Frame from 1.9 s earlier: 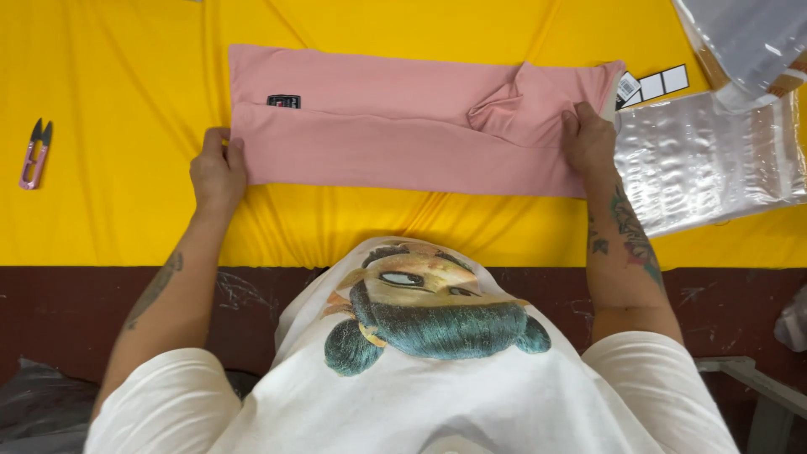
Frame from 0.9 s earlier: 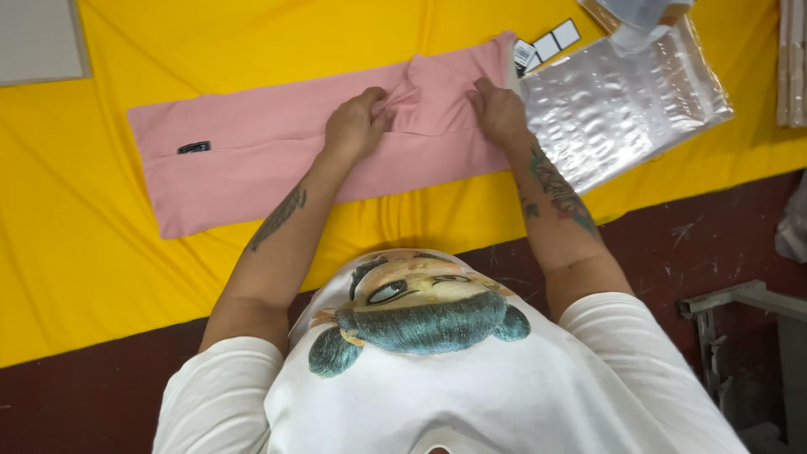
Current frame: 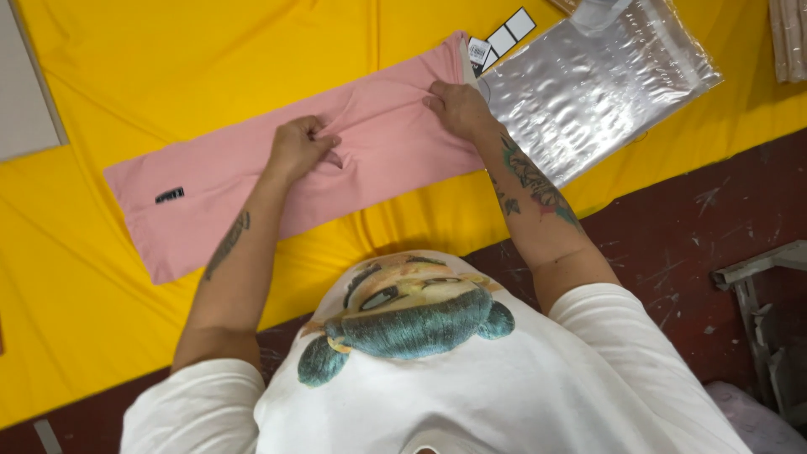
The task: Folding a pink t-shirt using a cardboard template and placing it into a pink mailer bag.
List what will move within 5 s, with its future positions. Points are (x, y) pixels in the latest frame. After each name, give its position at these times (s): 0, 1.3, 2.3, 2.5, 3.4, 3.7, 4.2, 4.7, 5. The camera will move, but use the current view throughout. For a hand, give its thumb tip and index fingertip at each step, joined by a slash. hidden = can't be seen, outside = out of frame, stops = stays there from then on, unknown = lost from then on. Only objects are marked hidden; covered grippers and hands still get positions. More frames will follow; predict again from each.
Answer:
pink t-shirt: (303, 158) (308, 161) (347, 148) (331, 157) (317, 160) (306, 169) (309, 167) (295, 171) (292, 178)
left hand: (341, 141)/(317, 139) (427, 126)/(443, 111) (467, 93)/(469, 94) (428, 113)/(439, 95) (385, 130)/(388, 129) (391, 188)/(399, 165) (173, 249)/(130, 258) (169, 235)/(133, 235) (165, 235)/(141, 231)
right hand: (426, 98)/(431, 102) (455, 157)/(456, 115) (474, 107)/(479, 111) (464, 116)/(473, 119) (444, 103)/(431, 99) (425, 136)/(435, 98) (435, 128)/(442, 103) (430, 130)/(442, 101) (353, 234)/(354, 196)

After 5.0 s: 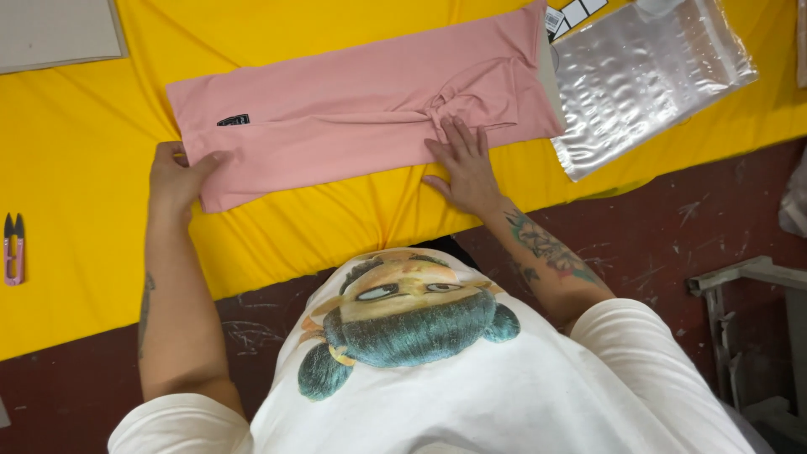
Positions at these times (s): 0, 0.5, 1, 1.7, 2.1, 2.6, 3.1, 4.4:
pink t-shirt: (366, 111) (373, 105) (374, 107) (370, 108) (368, 112) (374, 114) (416, 79) (517, 76)
left hand: (222, 157)/(191, 151) (227, 205)/(214, 196) (212, 200)/(207, 189) (210, 164)/(171, 153) (231, 146)/(231, 136) (229, 147)/(183, 145) (315, 58)/(314, 37) (457, 148)/(460, 144)
right hand: (419, 177)/(426, 137) (429, 158)/(425, 137) (430, 155)/(436, 144) (429, 169)/(436, 126) (420, 173)/(422, 133) (422, 172)/(425, 122) (439, 174)/(439, 149) (614, 63)/(611, 72)

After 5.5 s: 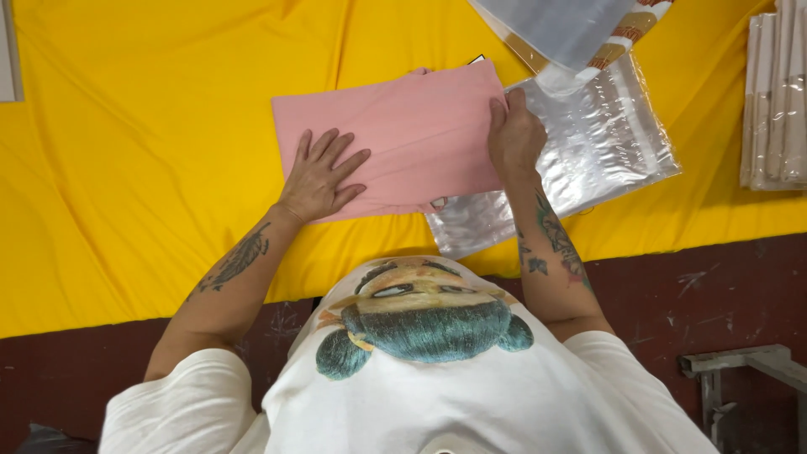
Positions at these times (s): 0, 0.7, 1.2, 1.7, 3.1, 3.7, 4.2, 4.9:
pink t-shirt: (391, 141) (392, 154) (386, 145) (306, 172) (285, 178) (293, 173) (285, 183) (294, 167)
left hand: (368, 189)/(369, 155) (339, 132)/(330, 108) (306, 150)/(318, 127) (193, 185)/(236, 193) (268, 222)/(267, 198) (380, 169)/(373, 122) (293, 185)/(311, 164) (343, 149)/(328, 135)
right hand: (491, 108)/(503, 108) (444, 158)/(459, 122) (418, 169)/(438, 142) (470, 161)/(446, 147) (365, 221)/(369, 222) (335, 216)/(347, 199) (339, 212)/(345, 198) (370, 151)/(391, 136)

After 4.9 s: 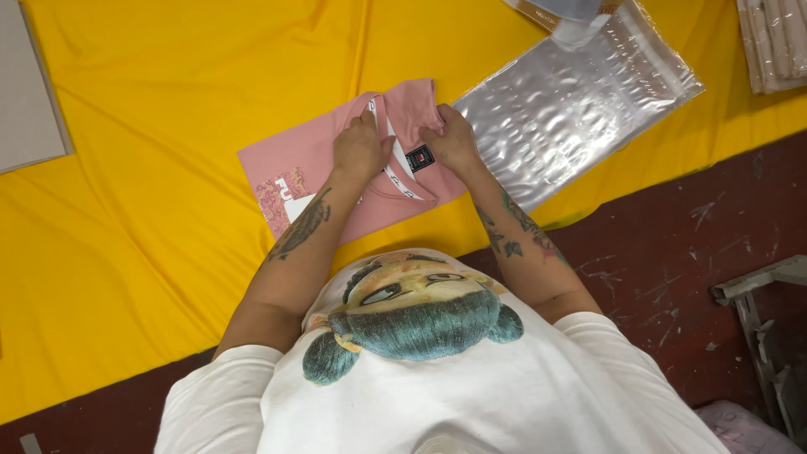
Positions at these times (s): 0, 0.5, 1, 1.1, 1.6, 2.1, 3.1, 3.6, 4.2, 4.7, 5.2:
pink t-shirt: (347, 161) (336, 173) (321, 170) (322, 170) (325, 172) (324, 170) (323, 172) (321, 173) (321, 167) stops
left hand: (389, 135)/(371, 126) (360, 129)/(370, 127) (384, 185)/(391, 181) (380, 196)/(393, 191) (390, 199)/(397, 190) (392, 193)/(400, 189) (393, 199)/(408, 190) (396, 173)/(405, 164) (393, 169)/(398, 165) (394, 175)/(397, 168) (398, 184)/(397, 176)
right hand: (420, 128)/(433, 113) (385, 134)/(376, 115) (379, 151)/(369, 123) (379, 146)/(370, 122) (421, 125)/(399, 123) (424, 131)/(398, 133) (404, 170)/(398, 138) (410, 183)/(414, 147) (411, 178)/(412, 152) (414, 180)/(407, 173) (413, 181)/(408, 175)

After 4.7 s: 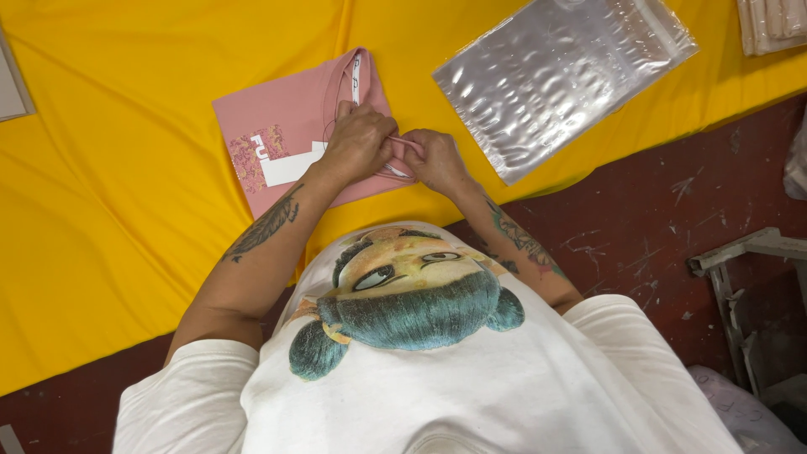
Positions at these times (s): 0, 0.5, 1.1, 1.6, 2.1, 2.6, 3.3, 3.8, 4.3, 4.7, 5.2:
pink t-shirt: (311, 132) (313, 132) (313, 133) (313, 135) (314, 134) (313, 135) (311, 139) (328, 148) (324, 150) (316, 141) (316, 140)
pink thread snips: hidden hidden hidden hidden hidden hidden hidden outside (106, 230) (222, 159) (375, 182)
left hand: (388, 144)/(391, 137) (392, 153)/(391, 145) (392, 153)/(392, 148) (391, 153)/(392, 149) (386, 152)/(392, 140) (386, 150)/(386, 142) (359, 155)/(364, 141) (29, 260)/outside (40, 234)/(32, 225) (218, 174)/(229, 153) (371, 183)/(384, 171)
right hand: (408, 148)/(401, 142) (408, 150)/(402, 144) (407, 150)/(402, 146) (409, 150)/(402, 147) (406, 156)/(403, 146) (413, 150)/(405, 149) (407, 153)/(406, 148) (406, 171)/(414, 159) (424, 168)/(418, 162) (411, 166)/(410, 155) (407, 193)/(395, 187)

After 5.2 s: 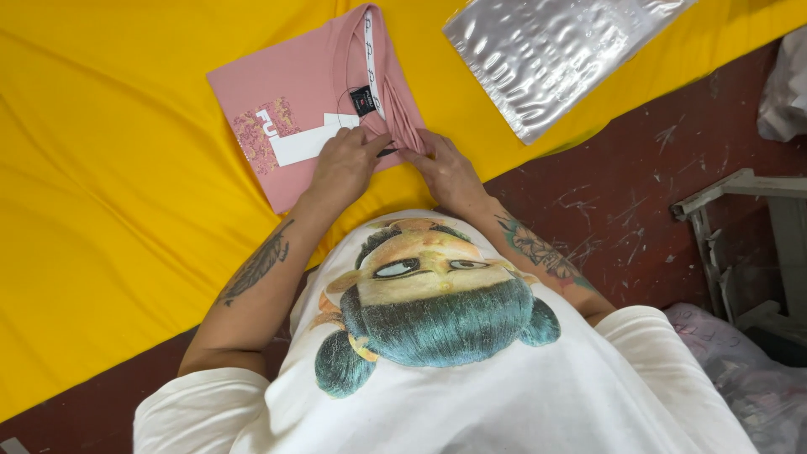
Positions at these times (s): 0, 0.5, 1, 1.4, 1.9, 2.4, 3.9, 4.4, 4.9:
pink thread snips: (381, 151) (381, 151) (389, 147) (386, 146) (385, 135) (401, 139) stops
left hand: (378, 153)/(390, 138) (383, 157)/(385, 142) (390, 156)/(389, 141) (394, 153)/(392, 134) (395, 137)/(397, 118) (405, 149)/(407, 122) stops
right hand: (417, 160)/(403, 155) (418, 158)/(403, 153) (420, 157)/(406, 149) (415, 151)/(409, 137) (426, 122)/(421, 121) stops

